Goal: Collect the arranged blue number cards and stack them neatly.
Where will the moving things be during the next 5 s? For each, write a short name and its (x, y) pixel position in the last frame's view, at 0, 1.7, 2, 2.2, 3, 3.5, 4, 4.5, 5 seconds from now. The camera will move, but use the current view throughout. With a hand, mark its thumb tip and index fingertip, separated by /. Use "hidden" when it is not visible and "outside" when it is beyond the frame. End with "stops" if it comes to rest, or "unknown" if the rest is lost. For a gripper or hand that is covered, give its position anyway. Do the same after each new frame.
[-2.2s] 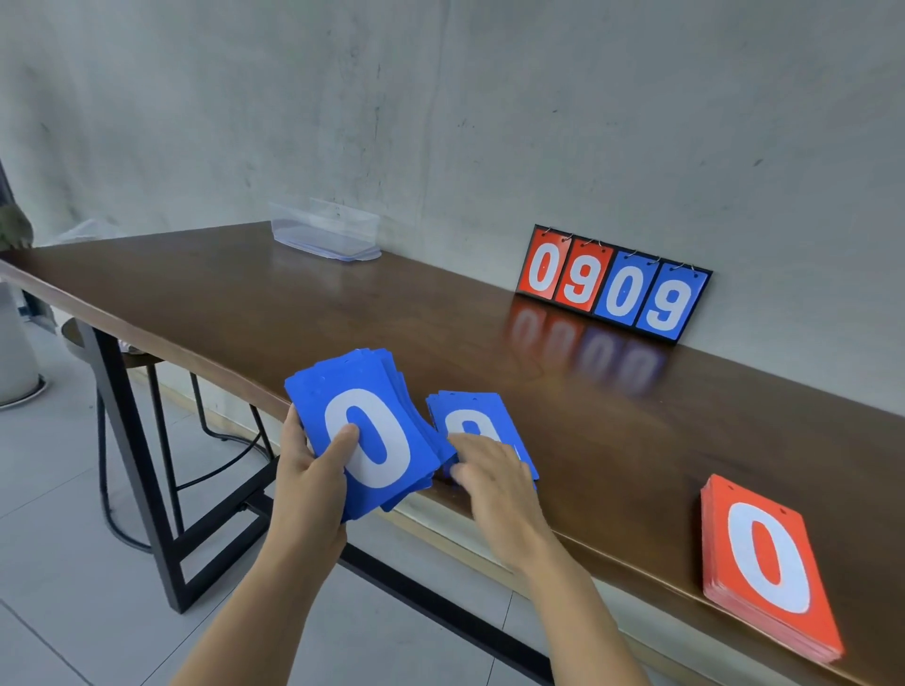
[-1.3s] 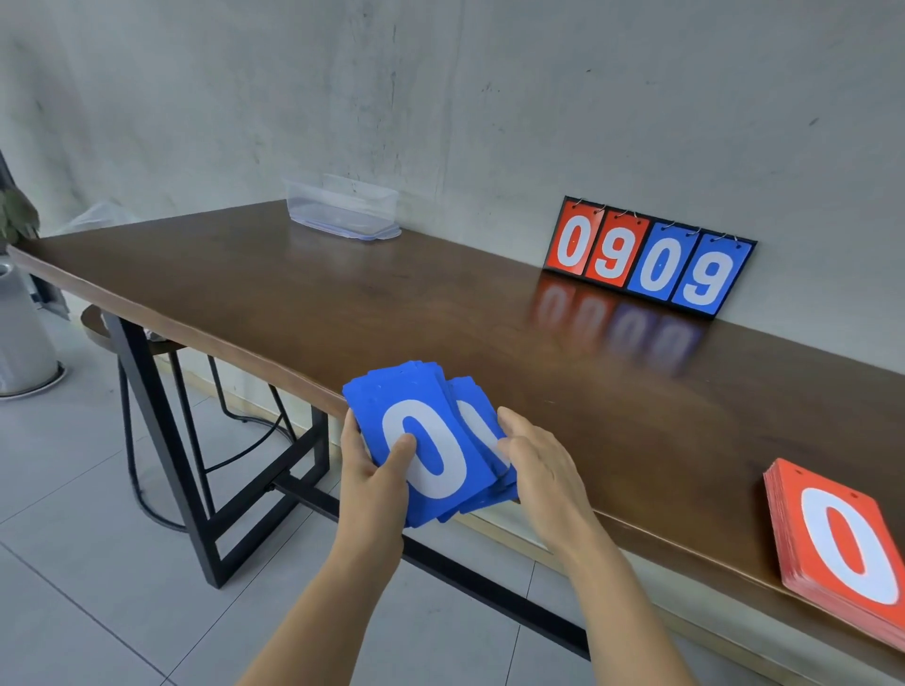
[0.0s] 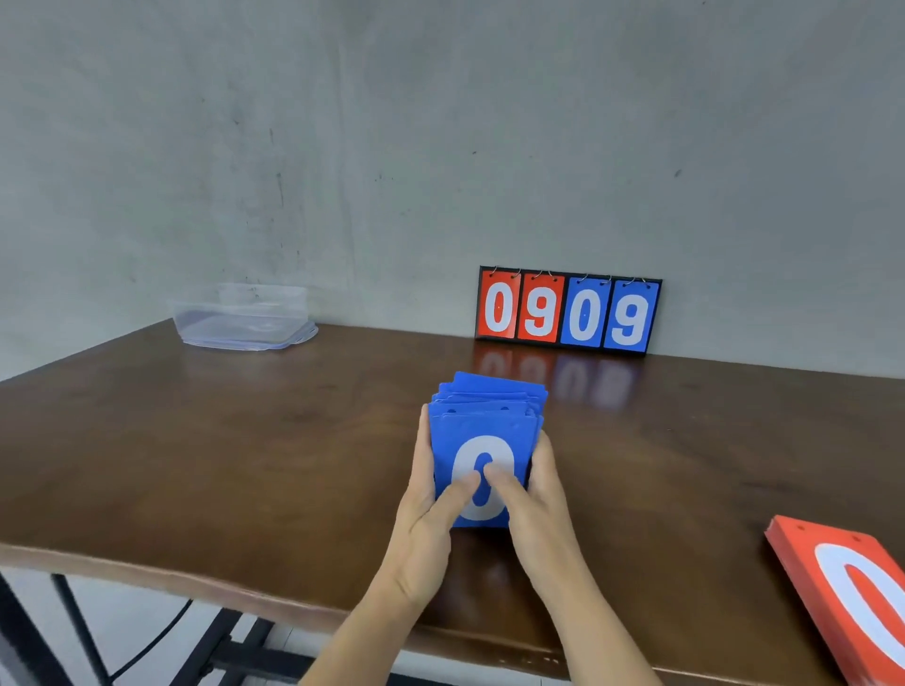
stack of blue number cards: (484, 455) hidden hidden hidden (495, 432) (498, 431) (493, 434) (496, 427) (499, 436)

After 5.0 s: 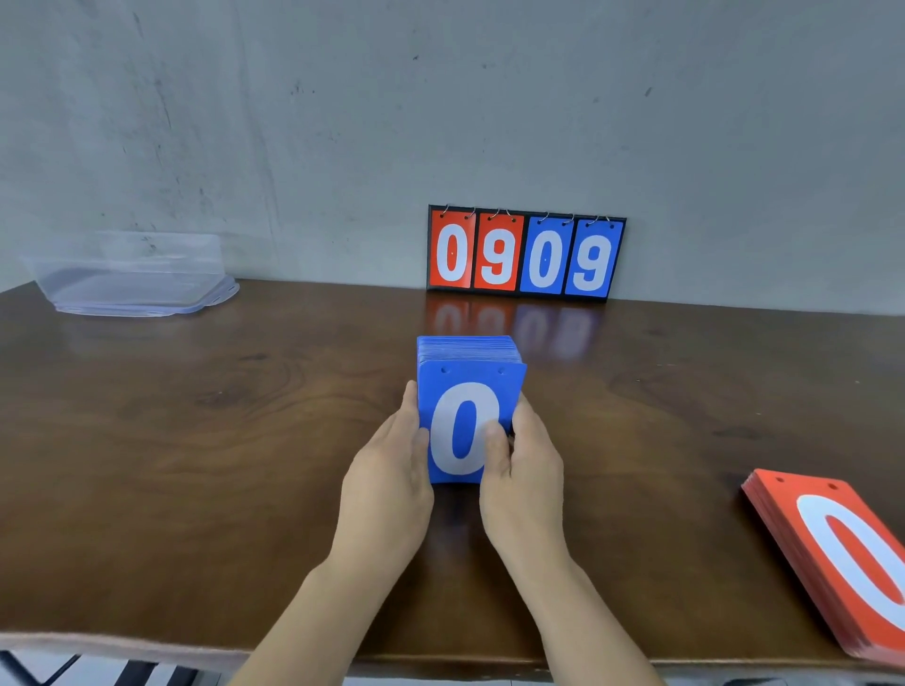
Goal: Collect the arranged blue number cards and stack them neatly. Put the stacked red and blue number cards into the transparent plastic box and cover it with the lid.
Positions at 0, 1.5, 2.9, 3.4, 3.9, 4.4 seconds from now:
stack of blue number cards: (468, 413) (635, 528) (653, 514) stops
clear lid with blue rim: (140, 296) (140, 296) (140, 296) (140, 296) (140, 296) (59, 269)
left hand: (429, 435)/(415, 377) (595, 511)/(601, 531) (158, 459)/(83, 393) (52, 348)/(2, 309) (51, 309)/outside (81, 311)/(45, 272)
right hand: (491, 417)/(498, 384) (690, 517)/(690, 511) (334, 446)/(382, 368) (183, 339)/(231, 295) (138, 303)/(198, 264) (143, 305)/(203, 275)

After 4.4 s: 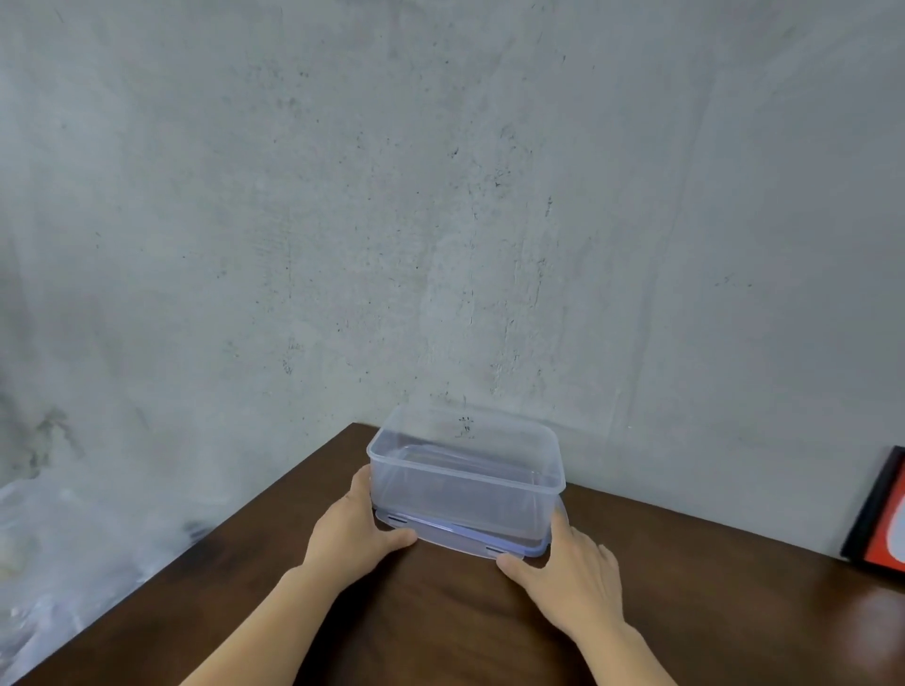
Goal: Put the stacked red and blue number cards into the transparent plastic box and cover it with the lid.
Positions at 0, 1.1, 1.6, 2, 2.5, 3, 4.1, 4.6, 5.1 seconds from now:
transparent plastic box: (467, 477) outside outside outside hidden hidden hidden hidden hidden
clear lid with blue rim: (465, 518) outside outside stops
left hand: (416, 530)/(379, 461) outside outside unknown
right hand: (495, 542)/(547, 492) outside outside unknown

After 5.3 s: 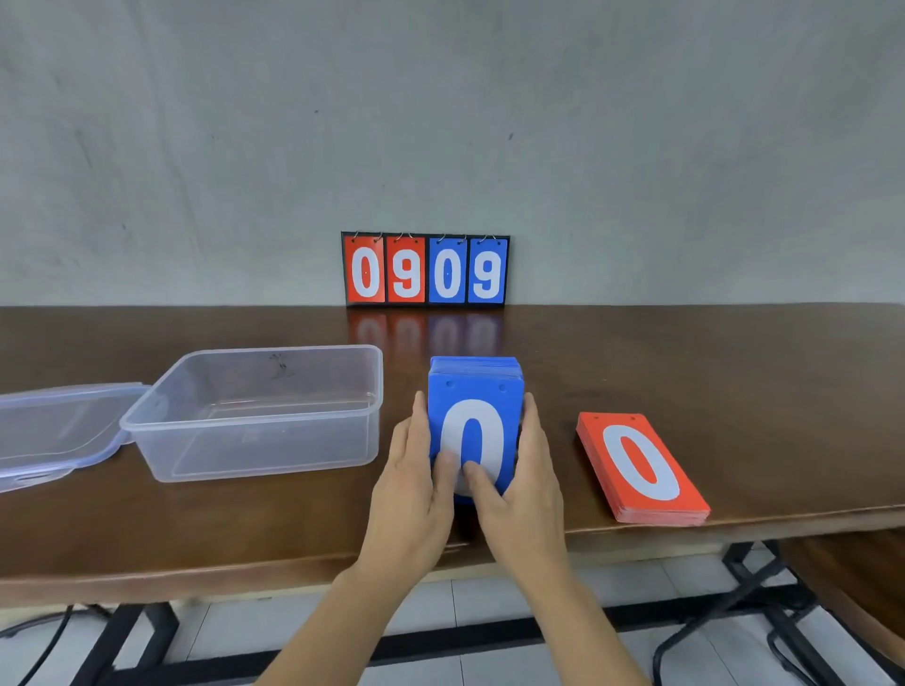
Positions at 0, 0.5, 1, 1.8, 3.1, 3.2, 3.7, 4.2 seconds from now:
stack of blue number cards: (474, 429) (476, 438) (393, 349) (211, 340) (229, 413) (232, 416) (241, 424) (224, 421)
transparent plastic box: (262, 413) (262, 413) (262, 413) (262, 413) (243, 399) (243, 399) (245, 400) (255, 404)
left hand: (456, 441)/(431, 390) (447, 448)/(430, 404) (359, 359)/(348, 319) (172, 343)/(178, 309) (163, 430)/(153, 316) (161, 431)/(152, 316) (147, 424)/(172, 330) (163, 428)/(176, 333)
right hand: (467, 456)/(520, 393) (491, 448)/(507, 409) (418, 352)/(427, 321) (232, 329)/(238, 321) (241, 411)/(246, 403) (242, 413)/(249, 404) (250, 415)/(268, 407) (206, 441)/(204, 387)

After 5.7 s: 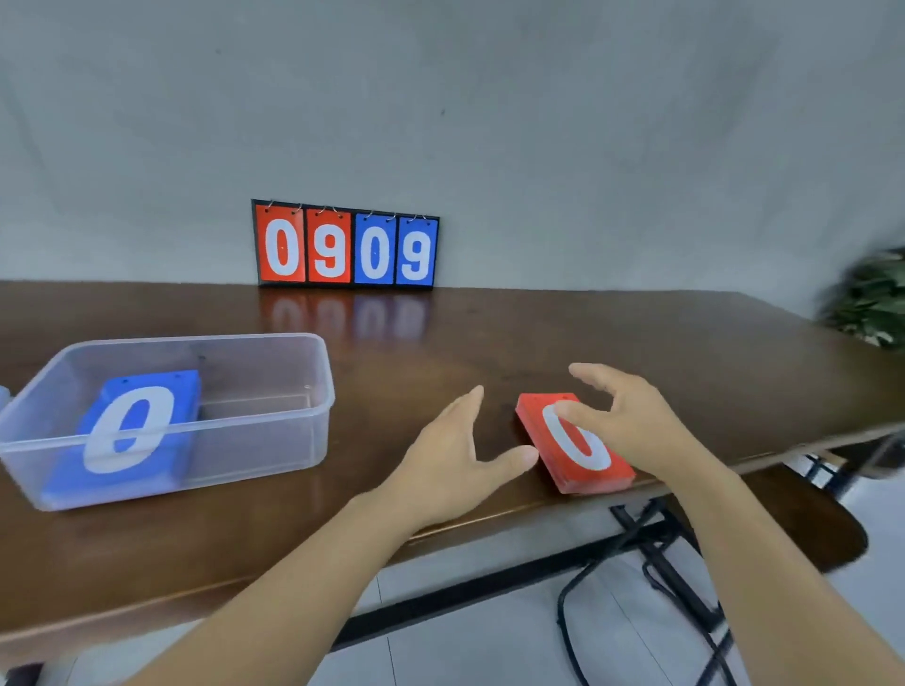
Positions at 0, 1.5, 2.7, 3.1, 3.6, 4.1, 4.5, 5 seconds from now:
stack of red number cards: (573, 441) (493, 479) (459, 417) (456, 418) (404, 359) (296, 306) (249, 320) (240, 390)
transparent plastic box: (177, 417) (177, 417) (177, 417) (177, 417) (177, 417) (177, 417) (177, 417) (185, 393)
left hand: (534, 448)/(481, 378) (462, 489)/(485, 439) (435, 429)/(423, 388) (438, 435)/(416, 393) (376, 350)/(357, 319) (257, 290)/(245, 271) (207, 301)/(215, 297) (213, 367)/(219, 373)
right hand: (554, 404)/(564, 360) (511, 505)/(559, 461) (481, 416)/(494, 386) (474, 426)/(487, 392) (421, 351)/(437, 319) (309, 295)/(319, 268) (261, 323)/(293, 278) (262, 407)/(289, 319)

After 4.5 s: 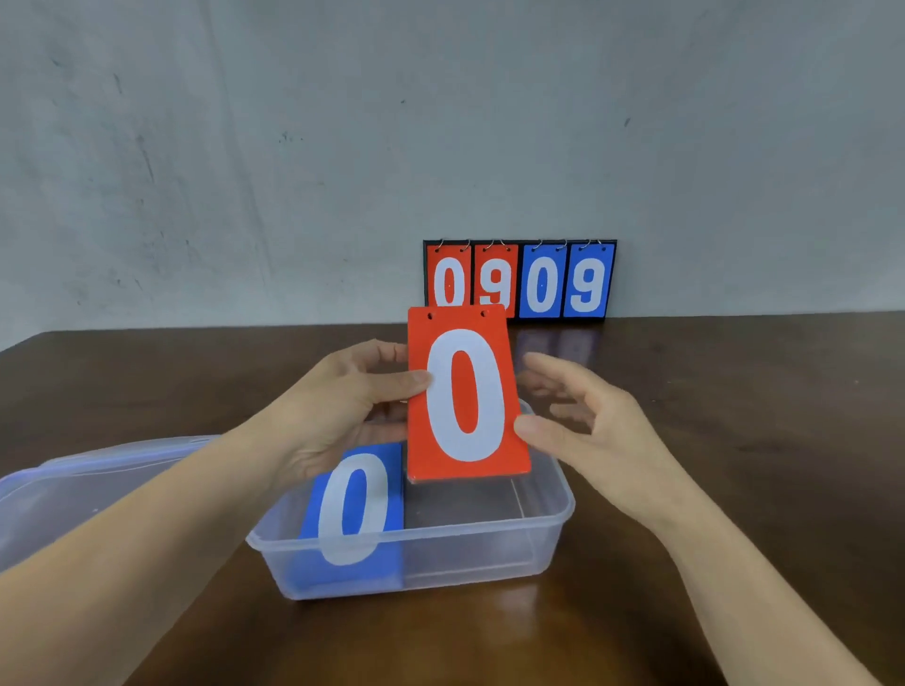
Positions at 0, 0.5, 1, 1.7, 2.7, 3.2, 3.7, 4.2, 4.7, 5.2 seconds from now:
stack of red number cards: (464, 393) (449, 469) (470, 488) (470, 494) (473, 505) stops
transparent plastic box: (413, 509) (420, 495) (431, 494) (428, 494) (421, 497) (419, 495) (414, 498) (427, 498) stops
clear lid with blue rim: (92, 498) (92, 498) (92, 498) (92, 498) (92, 498) (92, 498) (92, 498) (92, 498) (92, 498) (105, 520)
left hand: (430, 379)/(431, 369) (427, 445)/(428, 448) (451, 468)/(443, 463) (447, 473)/(421, 471) (465, 528)/(500, 430) (467, 535)/(499, 449) (479, 475)/(493, 411) (309, 526)/(299, 409) outside/(33, 576) outside
right hand: (504, 417)/(518, 349) (519, 532)/(523, 403) (521, 533)/(521, 402) (533, 534)/(529, 400) (521, 527)/(538, 401) (516, 526)/(540, 401) (513, 534)/(535, 417) (562, 587)/(579, 462) outside/(350, 631) (63, 570)/(201, 446)

